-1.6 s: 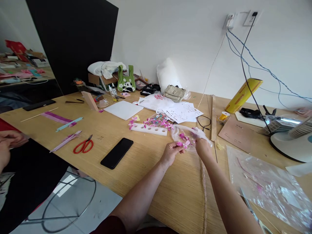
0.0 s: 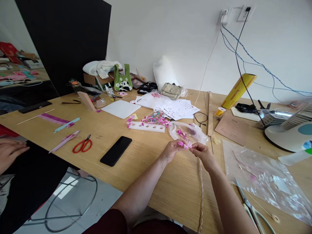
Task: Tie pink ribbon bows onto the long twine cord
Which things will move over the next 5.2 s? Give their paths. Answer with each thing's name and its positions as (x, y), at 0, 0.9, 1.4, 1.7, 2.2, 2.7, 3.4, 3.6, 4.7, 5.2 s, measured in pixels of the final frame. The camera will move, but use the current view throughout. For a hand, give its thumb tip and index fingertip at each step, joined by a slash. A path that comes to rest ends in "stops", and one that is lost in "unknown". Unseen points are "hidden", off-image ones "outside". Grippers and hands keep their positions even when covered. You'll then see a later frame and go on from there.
pink ribbon bow cluster: (184, 145) (189, 154) (189, 154) (189, 154) (186, 149) (188, 150) (192, 155) (191, 155) (191, 154) (191, 152)
left hand: (186, 148)/(186, 145) (190, 158)/(186, 157) (190, 158)/(186, 157) (190, 157)/(186, 157) (187, 152)/(185, 152) (189, 154)/(188, 152) (193, 159)/(193, 157) (192, 159)/(191, 158) (192, 157)/(190, 155) (191, 156)/(191, 152)
right hand: (190, 148)/(191, 149) (184, 134)/(186, 137) (186, 134)/(186, 136) (187, 134)/(189, 137) (191, 139)/(192, 139) (197, 143)/(196, 140) (195, 149)/(198, 147) (199, 151)/(197, 148) (193, 148)/(196, 150) (193, 148)/(195, 149)

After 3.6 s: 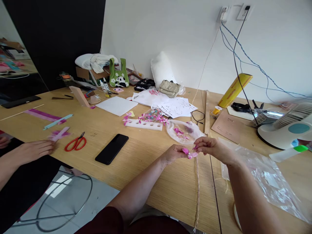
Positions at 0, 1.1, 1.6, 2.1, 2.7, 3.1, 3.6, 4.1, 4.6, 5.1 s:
pink ribbon bow cluster: (189, 153) (189, 152) (189, 150) (188, 147) (186, 143) (184, 141) (183, 140) (185, 144) stops
left hand: (190, 157)/(189, 156) (189, 154)/(188, 153) (189, 154)/(188, 150) (187, 150)/(188, 149) (187, 148)/(187, 148) (184, 144)/(185, 145) (183, 144)/(184, 145) (185, 147)/(185, 148) stops
right hand: (197, 149)/(195, 145) (191, 146)/(194, 147) (191, 146)/(193, 146) (190, 144)/(192, 144) (190, 141)/(191, 139) (187, 147)/(188, 145) (184, 146)/(186, 144) (191, 148)/(186, 135) (192, 148)/(187, 141) (190, 145)/(187, 141)

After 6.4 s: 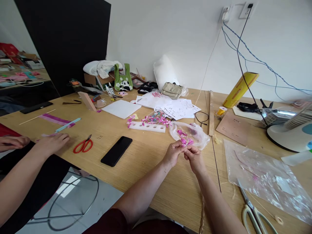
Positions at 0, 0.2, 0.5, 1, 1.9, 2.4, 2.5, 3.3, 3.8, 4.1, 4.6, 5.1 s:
pink ribbon bow cluster: (186, 143) (187, 144) (187, 147) (186, 146) (189, 149) (189, 149) (188, 148) (185, 145) (185, 145) (188, 147) (188, 147) (186, 145)
thin cream thread with small spool: (262, 206) (262, 206) (262, 206) (262, 206) (262, 206) (262, 206) (262, 206) (262, 206) (262, 206) (262, 206) (260, 202) (242, 190)
right hand: (184, 149)/(184, 151) (183, 149)/(184, 152) (183, 150)/(185, 154) (194, 147)/(194, 145) (194, 147)/(196, 148) (193, 147)/(193, 146) (195, 147)/(195, 145) (260, 223)/(267, 231) (256, 211)/(257, 215) (258, 224)/(259, 225) (231, 185)/(229, 189) (244, 188)/(238, 186)

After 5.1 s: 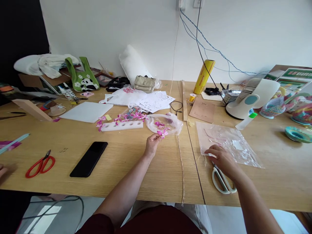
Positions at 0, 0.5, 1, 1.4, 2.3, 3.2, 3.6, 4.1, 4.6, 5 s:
pink ribbon bow cluster: (162, 133) (163, 133) (160, 131) (164, 131) (162, 132) (170, 135) (171, 136) (171, 135) (172, 137) (169, 134)
thin cream thread with small spool: (205, 156) (206, 156) (224, 152) (186, 145) (173, 143) (171, 140) (172, 140) (172, 140) (171, 141) (167, 148)
left hand: (162, 137)/(162, 138) (163, 137)/(163, 139) (161, 135)/(160, 136) (166, 135)/(166, 134) (162, 136)/(162, 135) (172, 138)/(172, 137) (172, 140)/(172, 141) (171, 138)/(170, 140) (173, 138)/(171, 141) (171, 136)/(172, 140)
right hand: (210, 155)/(206, 154) (206, 152)/(206, 155) (228, 144)/(230, 149) (189, 141)/(189, 144) (178, 140)/(178, 143) (178, 138)/(177, 140) (179, 138)/(179, 140) (179, 138)/(179, 140) (179, 138)/(178, 141) (175, 146)/(174, 148)

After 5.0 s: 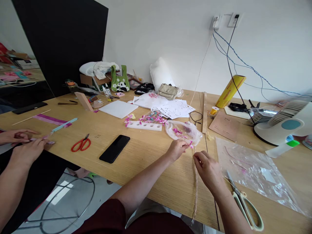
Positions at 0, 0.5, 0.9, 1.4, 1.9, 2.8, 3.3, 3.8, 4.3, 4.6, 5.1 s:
pink ribbon bow cluster: (189, 143) (199, 157) (192, 143) (189, 143) (195, 155) (194, 158) (184, 138) (195, 152) (188, 147) (197, 155) (189, 146)
thin cream thread with small spool: (194, 155) (198, 147) (196, 151) (191, 154) (198, 148) (195, 148) (191, 155) (197, 147) (191, 153) (197, 147) (192, 155)
left hand: (190, 146)/(190, 149) (200, 160)/(199, 161) (191, 146)/(190, 149) (188, 145)/(188, 150) (192, 157)/(194, 160) (192, 160)/(194, 163) (185, 143)/(184, 146) (193, 156)/(192, 157) (188, 149)/(190, 152) (194, 158)/(195, 160) (188, 149)/(189, 152)
right hand: (195, 156)/(193, 159) (199, 145)/(199, 149) (198, 150)/(198, 154) (192, 155)/(191, 158) (199, 148)/(198, 152) (197, 147)/(197, 152) (192, 157)/(190, 161) (198, 146)/(198, 150) (193, 154)/(193, 159) (198, 146)/(198, 150) (194, 156)/(194, 161)

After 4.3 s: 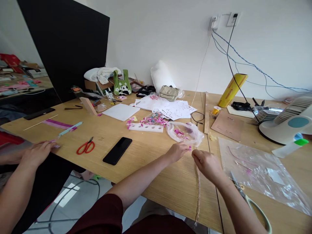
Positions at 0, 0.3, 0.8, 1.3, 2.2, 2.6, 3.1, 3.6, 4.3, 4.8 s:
pink ribbon bow cluster: (190, 148) (198, 155) (190, 147) (187, 142) (183, 139) (182, 138) (183, 138) (181, 139) (184, 144) (184, 142)
thin cream thread with small spool: (192, 153) (198, 148) (193, 155) (195, 154) (192, 153) (189, 152) (191, 150) (186, 149) (185, 149) (184, 151)
left hand: (189, 150)/(191, 153) (195, 159)/(196, 160) (190, 150)/(191, 153) (187, 147)/(186, 150) (182, 144)/(181, 149) (181, 143)/(182, 144) (182, 141)/(183, 143) (180, 139)/(180, 140) (183, 141)/(183, 142) (184, 142)/(184, 144)
right hand: (194, 155)/(194, 159) (199, 146)/(199, 151) (195, 157)/(195, 162) (196, 154)/(196, 158) (194, 153)/(194, 157) (191, 152)/(191, 156) (191, 149)/(192, 153) (186, 149)/(184, 149) (184, 148)/(183, 145) (184, 150)/(185, 154)

